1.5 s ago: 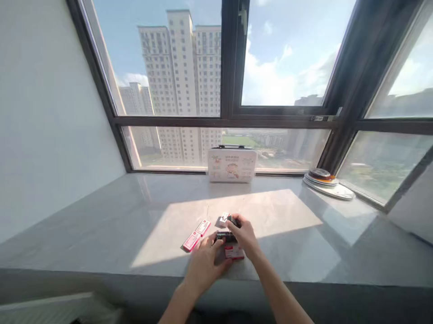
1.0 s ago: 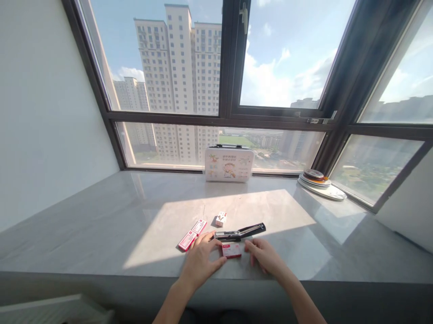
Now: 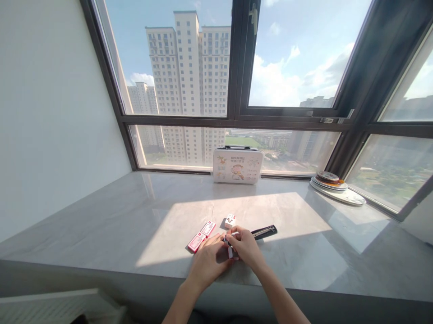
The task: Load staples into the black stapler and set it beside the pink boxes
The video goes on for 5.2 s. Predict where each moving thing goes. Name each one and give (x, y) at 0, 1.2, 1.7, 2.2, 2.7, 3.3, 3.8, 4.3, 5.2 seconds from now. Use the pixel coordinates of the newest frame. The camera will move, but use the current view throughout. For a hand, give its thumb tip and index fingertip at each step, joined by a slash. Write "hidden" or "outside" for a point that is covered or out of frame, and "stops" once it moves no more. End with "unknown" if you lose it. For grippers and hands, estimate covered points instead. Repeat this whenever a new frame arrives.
black stapler: (256, 235) (256, 235) (243, 237) (240, 237) (236, 237) (239, 235) (250, 235) (207, 225) (205, 225)
pink staple box: (232, 252) (242, 253) (242, 253) (243, 254) hidden hidden hidden hidden hidden
small white box: (230, 221) (230, 221) (230, 221) (230, 221) (230, 221) (230, 221) (232, 222) (200, 217) (198, 216)
left hand: (231, 260)/(232, 251) (233, 247)/(234, 249) (235, 246)/(233, 245) (247, 261)/(243, 252) (209, 247)/(202, 248) (218, 243)/(219, 223) (232, 230)/(234, 219) (198, 226)/(203, 217) (196, 225)/(202, 214)
right hand: (228, 234)/(229, 237) (258, 245)/(264, 254) (238, 230)/(244, 229) (237, 235)/(239, 233) (236, 235)/(238, 232) (240, 236)/(241, 233) (247, 230)/(244, 237) (207, 224)/(201, 225) (205, 224)/(202, 225)

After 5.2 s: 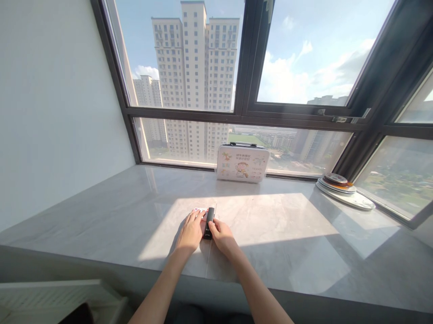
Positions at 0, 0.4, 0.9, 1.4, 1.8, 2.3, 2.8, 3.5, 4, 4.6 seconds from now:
left hand: (199, 222)/(205, 211) (197, 223)/(206, 211) (216, 231)/(224, 220) (246, 240)/(244, 225) unknown
right hand: (209, 221)/(205, 222) (210, 222)/(206, 222) (245, 228)/(243, 218) (256, 242)/(255, 228) unknown

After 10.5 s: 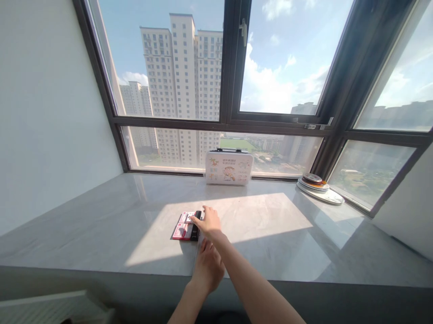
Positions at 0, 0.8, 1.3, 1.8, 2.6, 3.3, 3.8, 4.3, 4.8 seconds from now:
black stapler: (196, 226) (225, 226) (237, 224) (237, 224) (237, 224) (237, 224) (237, 224) (237, 224) (239, 227)
pink staple box: (187, 232) (187, 232) (187, 232) (221, 242) (227, 241) (213, 240) (227, 238) (236, 234) (229, 231)
left hand: (222, 258)/(226, 242) (224, 245)/(224, 229) (211, 242)/(211, 224) (213, 251)/(218, 244) (218, 245)/(220, 229) (217, 247)/(218, 231) (218, 243)/(219, 232) (217, 233)/(220, 232) (222, 236)/(221, 233)
right hand: (195, 219)/(202, 209) (226, 214)/(225, 211) (264, 223)/(257, 223) (233, 239)/(235, 247) (235, 239)/(235, 240) (227, 241)/(227, 242) (242, 242)/(241, 236) (232, 244)/(232, 236) (225, 229)/(224, 229)

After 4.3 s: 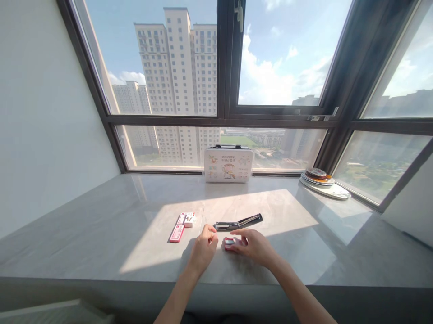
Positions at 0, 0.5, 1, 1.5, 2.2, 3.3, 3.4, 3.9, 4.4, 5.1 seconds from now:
black stapler: (239, 223) (240, 227) (240, 228) (230, 230) (238, 230) (231, 236) stops
pink staple box: (233, 243) (222, 245) stops
pink staple box: (177, 233) (177, 233) (177, 233) (177, 233) (177, 233) (177, 233) (177, 232) (206, 249) (226, 248) (226, 248)
pink staple box: (181, 220) (181, 220) (181, 220) (181, 220) (181, 220) (181, 220) (181, 220) (181, 220) (181, 220) (191, 251)
left hand: (216, 234)/(219, 232) (222, 237)/(221, 233) (222, 237)/(221, 233) (222, 238)/(221, 234) (230, 260)/(248, 256) (188, 231)/(192, 224) (175, 236)/(181, 229) (211, 257)/(211, 240) (209, 225)/(211, 220) (192, 259)/(192, 245)
right hand: (233, 246)/(233, 237) (225, 229)/(223, 229) (231, 237)/(232, 235) (235, 221)/(238, 222) (238, 225)/(239, 224) (246, 232)/(241, 230) (245, 234)/(241, 232) (238, 236)/(237, 234) (238, 235)/(234, 240) (232, 246)/(235, 235)

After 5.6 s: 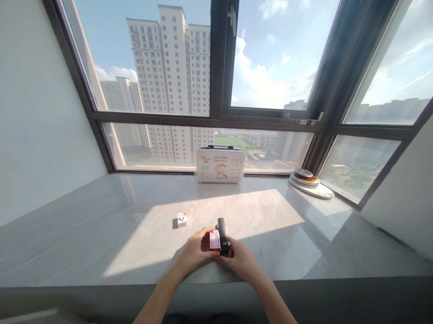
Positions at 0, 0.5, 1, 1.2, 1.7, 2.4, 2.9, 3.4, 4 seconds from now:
black stapler: (223, 236) (223, 236) (222, 237) (222, 236) (220, 236) (221, 234) (238, 229) (269, 224) (268, 224)
pink staple box: (214, 239) (213, 240) (213, 240) (213, 240) (213, 240) (212, 239) (231, 234) (263, 228) (263, 228)
small white box: (182, 219) (182, 219) (182, 219) (182, 218) (211, 225) (211, 224) (227, 221) (257, 216) (256, 217)
left hand: (219, 254)/(218, 231) (198, 227)/(195, 243) (186, 218)/(186, 229) (182, 215)/(178, 226) (208, 225)/(204, 236) (208, 224)/(208, 235) (227, 229)/(223, 228) (254, 224)/(250, 222) (199, 227)/(203, 219)
right hand: (220, 259)/(222, 249) (217, 254)/(222, 245) (219, 257)/(221, 249) (218, 256)/(221, 250) (216, 255)/(219, 249) (218, 254)/(220, 250) (236, 248)/(238, 245) (273, 240)/(273, 234) (220, 247)/(217, 234)

